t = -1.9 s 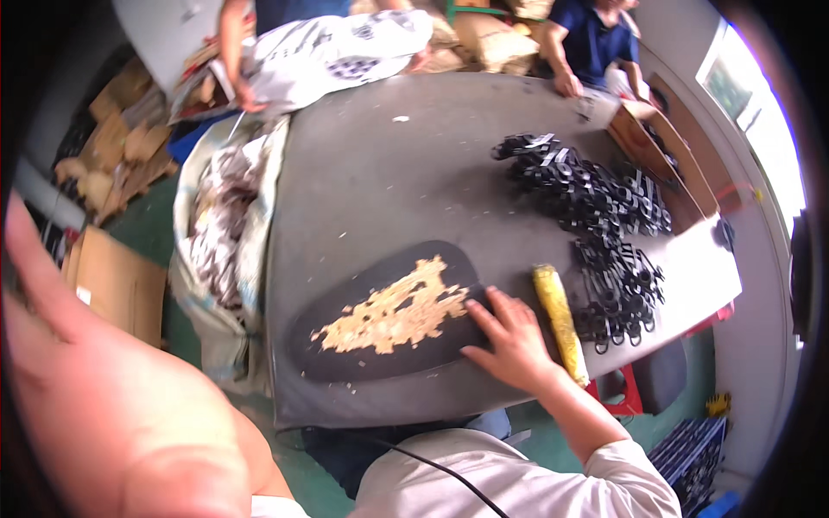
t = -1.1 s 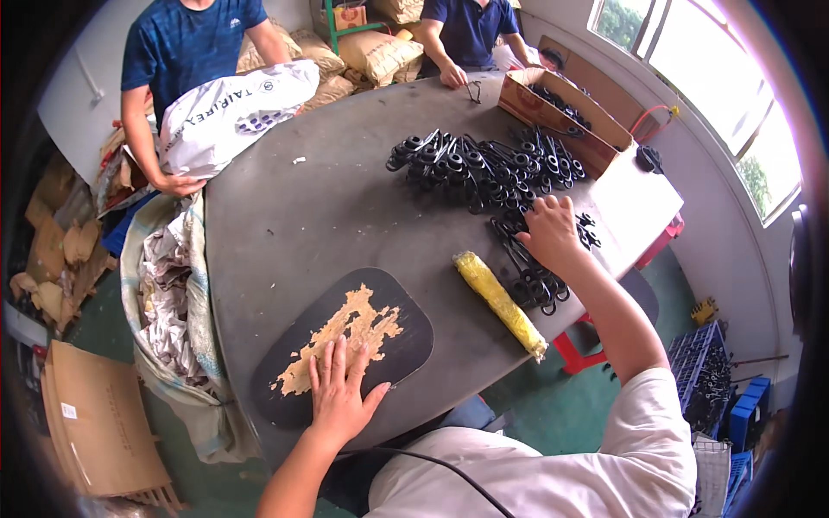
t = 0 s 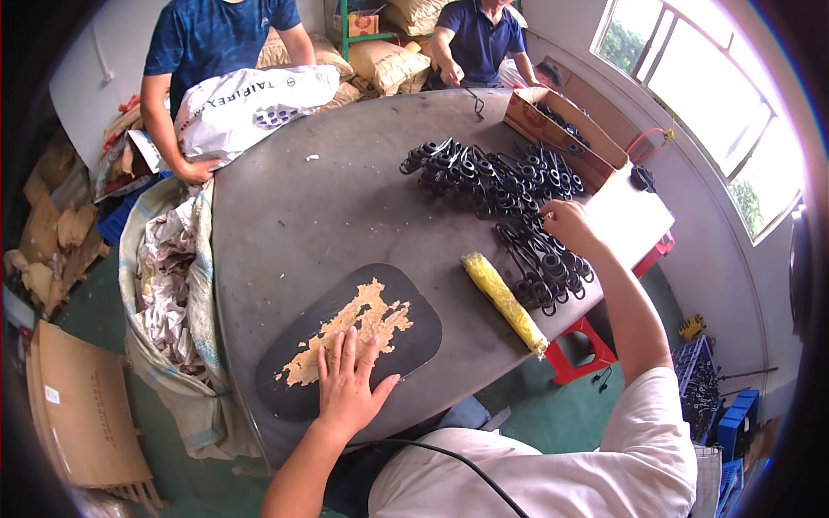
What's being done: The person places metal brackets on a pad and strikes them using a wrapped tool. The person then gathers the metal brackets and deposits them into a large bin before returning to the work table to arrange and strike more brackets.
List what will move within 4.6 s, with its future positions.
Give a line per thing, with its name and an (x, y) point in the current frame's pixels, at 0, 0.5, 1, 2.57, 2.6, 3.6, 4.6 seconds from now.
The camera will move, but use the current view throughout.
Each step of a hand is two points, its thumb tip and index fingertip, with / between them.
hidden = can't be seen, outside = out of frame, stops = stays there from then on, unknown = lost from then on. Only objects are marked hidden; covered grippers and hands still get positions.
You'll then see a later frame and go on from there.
yellow wrapped striking bar: (505, 303) (505, 303) (505, 303) (458, 268) (464, 268) (482, 305) (482, 305)
black metal wire bracket: (538, 223) (355, 314) (320, 317) (352, 320) (355, 320) (292, 253) (292, 253)
left hand: (393, 380)/(373, 338) (323, 331)/(325, 301) (305, 297)/(304, 279) (337, 315)/(324, 313) (345, 316)/(331, 317) (253, 204)/(253, 202) (379, 284)/(390, 274)
right hand: (547, 222)/(543, 215) (386, 319)/(373, 297) (514, 322)/(518, 286) (454, 344)/(459, 278) (458, 346)/(466, 280) (513, 313)/(514, 287) (436, 327)/(430, 295)

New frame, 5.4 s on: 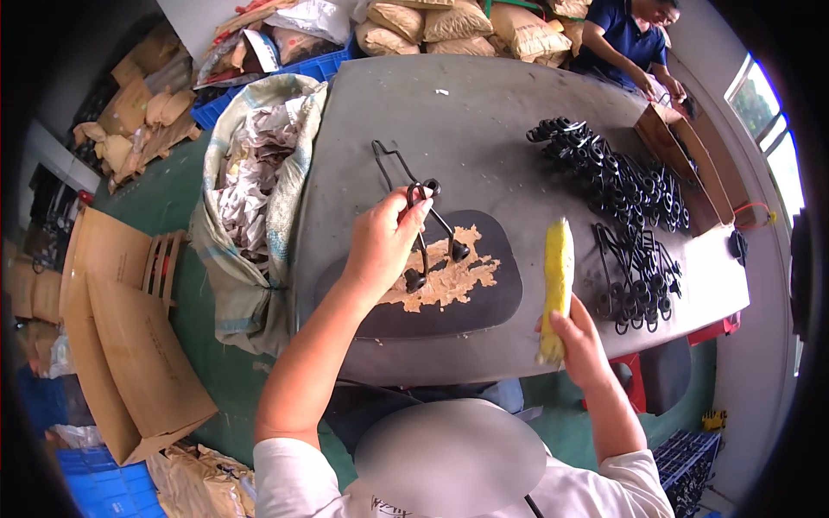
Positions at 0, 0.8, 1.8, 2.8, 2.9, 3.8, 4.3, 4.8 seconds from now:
yellow wrapped striking bar: (557, 290) (469, 303) (549, 295) (550, 285) (551, 283) (528, 302) (552, 297) (558, 298)
black metal wire bracket: (431, 236) (425, 226) (405, 154) stops
black metal wire bracket: hidden hidden (632, 284) (443, 245) (441, 245) (429, 247) (412, 221) (405, 161)
left hand: (428, 205)/(422, 201) (428, 197)/(414, 204) (426, 208)/(404, 171) (450, 203)/(457, 205) (449, 201)/(455, 203) (436, 207)/(422, 209) (409, 162)/(416, 182) (428, 195)/(406, 158)
right hand: (557, 313)/(552, 286) (502, 359)/(488, 317) (629, 300)/(641, 284) (556, 324)/(574, 287) (557, 321)/(572, 289) (525, 366)/(525, 325) (561, 343)/(569, 303) (644, 296)/(658, 277)

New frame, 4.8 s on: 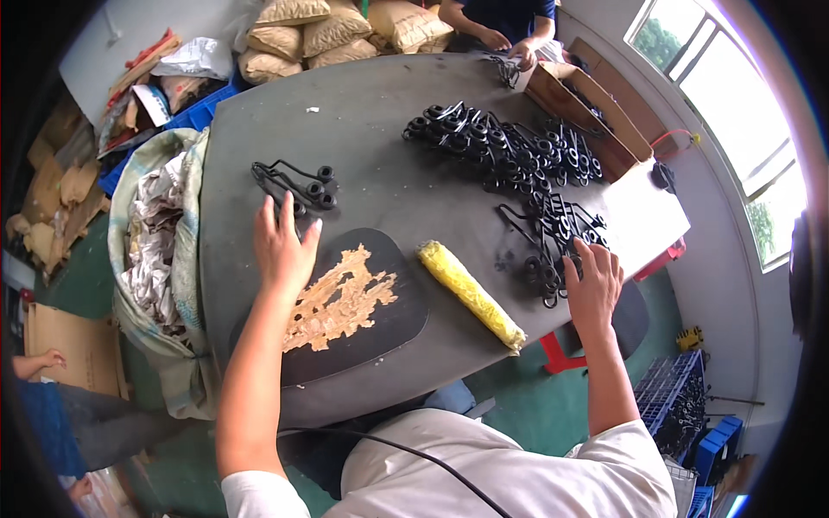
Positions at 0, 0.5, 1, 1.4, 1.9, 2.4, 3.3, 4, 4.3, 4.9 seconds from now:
yellow wrapped striking bar: (471, 295) (471, 295) (471, 295) (471, 295) (467, 280) (429, 287) (464, 292) (464, 292) (464, 292) (401, 322)
black metal wire bracket: hidden (560, 243) (523, 249) (319, 282) (319, 285) (315, 285) (307, 213) (301, 205) stops
black metal wire bracket: hidden hidden hidden hidden hidden hidden (525, 240) (446, 241) (340, 285) (333, 281)
left hand: (313, 224)/(283, 193) (338, 245)/(317, 210) (385, 248)/(396, 237) (310, 242)/(325, 232) (317, 237)/(322, 238) (322, 239)/(311, 245) (291, 195)/(269, 182) (405, 267)/(404, 247) (320, 245)/(340, 240) (318, 246)/(315, 254)
right hand: (567, 262)/(577, 239) (546, 221)/(561, 204) (503, 288)/(509, 265) (483, 321)/(491, 274) (474, 331)/(490, 265) (452, 349)/(442, 298) (542, 281)/(546, 259) (469, 298)/(490, 258) (479, 320)/(488, 273) (435, 339)/(425, 294)

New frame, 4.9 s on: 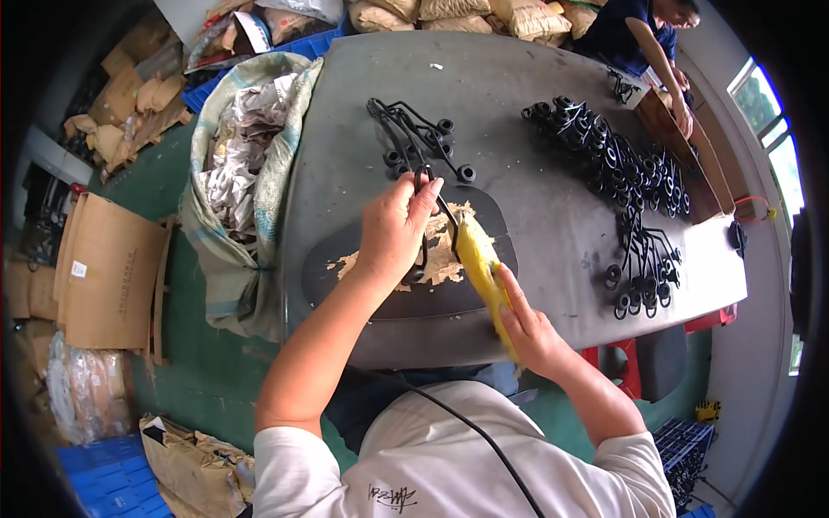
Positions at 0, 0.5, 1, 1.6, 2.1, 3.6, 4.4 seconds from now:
yellow wrapped striking bar: (490, 285) (448, 307) (561, 272) (569, 269) (569, 269) (481, 312) (573, 278)
black metal wire bracket: (437, 227) (436, 217) (446, 181) (438, 159) (438, 159) hidden hidden
black metal wire bracket: hidden hidden hidden (629, 260) (509, 258) (444, 231) (448, 160)
left hand: (439, 186)/(429, 194) (430, 182)/(415, 185) (429, 124)/(425, 135) (443, 200)/(435, 155) (517, 216)/(521, 209) (440, 185)/(424, 197) (481, 203)/(479, 162)
right hand: (515, 312)/(517, 266) (498, 346)/(489, 294) (576, 316)/(587, 279) (633, 255)/(644, 251) (524, 283)/(532, 250) (520, 360)/(516, 311) (623, 270)/(648, 260)

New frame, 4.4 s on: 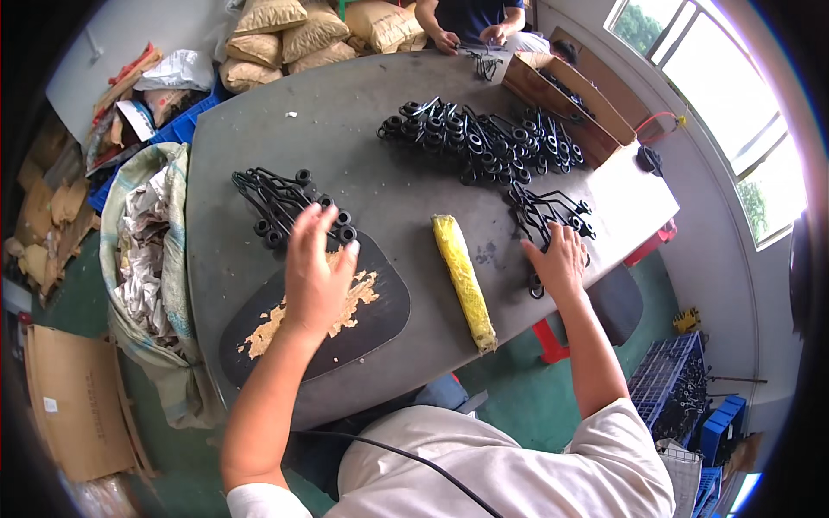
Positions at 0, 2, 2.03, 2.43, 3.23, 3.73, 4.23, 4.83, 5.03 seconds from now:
yellow wrapped striking bar: (464, 282) (398, 336) (377, 344) (454, 297) (464, 290) (469, 278) (468, 275) (364, 353) (374, 358)
black metal wire bracket: (538, 240) (315, 288) (316, 288) (300, 273) (287, 238) hidden hidden hidden hidden
black metal wire bracket: hidden hidden hidden hidden (479, 242) (323, 282) stops
left hand: (347, 246)/(330, 208) (300, 253)/(286, 254) (300, 253)/(286, 254) (281, 216)/(288, 231) (395, 275)/(386, 255) (310, 243)/(320, 251) (306, 252)/(296, 254) (299, 251)/(286, 258) (296, 248)/(287, 257)
right hand: (529, 245)/(553, 224) (441, 379)/(415, 334) (433, 384)/(399, 343) (479, 337)/(469, 298) (486, 280)/(482, 257) (471, 301)/(485, 261) (479, 329)/(474, 271) (428, 377)/(389, 347) (428, 379)/(393, 348)

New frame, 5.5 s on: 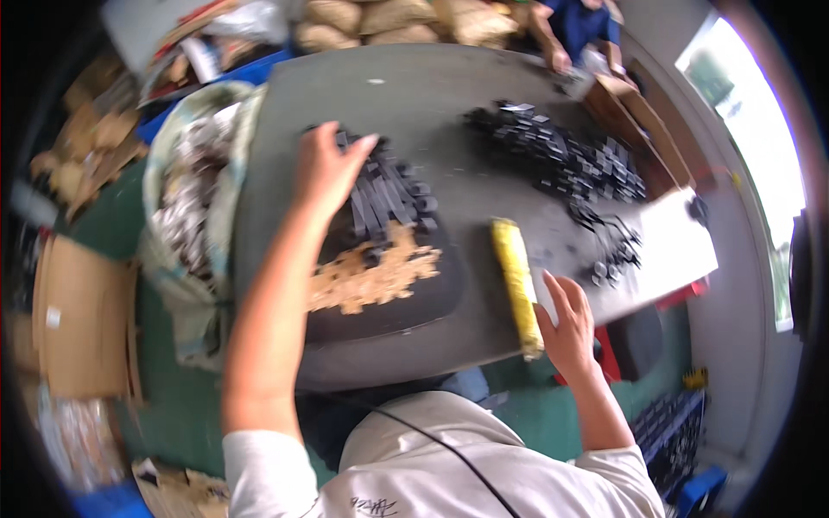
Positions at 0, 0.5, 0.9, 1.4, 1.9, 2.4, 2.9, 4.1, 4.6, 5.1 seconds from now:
yellow wrapped striking bar: (518, 285) (518, 285) (518, 285) (518, 285) (516, 274) (467, 286) (450, 307) (531, 280) (531, 280) (516, 277)
black metal wire bracket: hidden (602, 248) (606, 229) (387, 273) (365, 247) (368, 253) (357, 248) hidden hidden hidden
black metal wire bracket: hidden hidden hidden (592, 248) (592, 248) (592, 248) (592, 248) (543, 229) (376, 259) (376, 256)
left hand: (369, 144)/(340, 131) (393, 240)/(402, 195) (386, 213)/(382, 165) (383, 221)/(402, 223) (362, 201)/(356, 209) (362, 210)/(347, 215) (349, 199)/(347, 214) (406, 216)/(396, 173) (372, 211)/(385, 207) (373, 213)/(357, 220)
right hand: (543, 308)/(551, 273) (593, 246)/(611, 232) (600, 238)/(619, 228) (495, 312)/(516, 267) (523, 311)/(531, 260) (481, 332)/(479, 275) (489, 351)/(471, 312) (545, 256)/(570, 228) (530, 305)/(551, 266) (513, 335)/(529, 270)

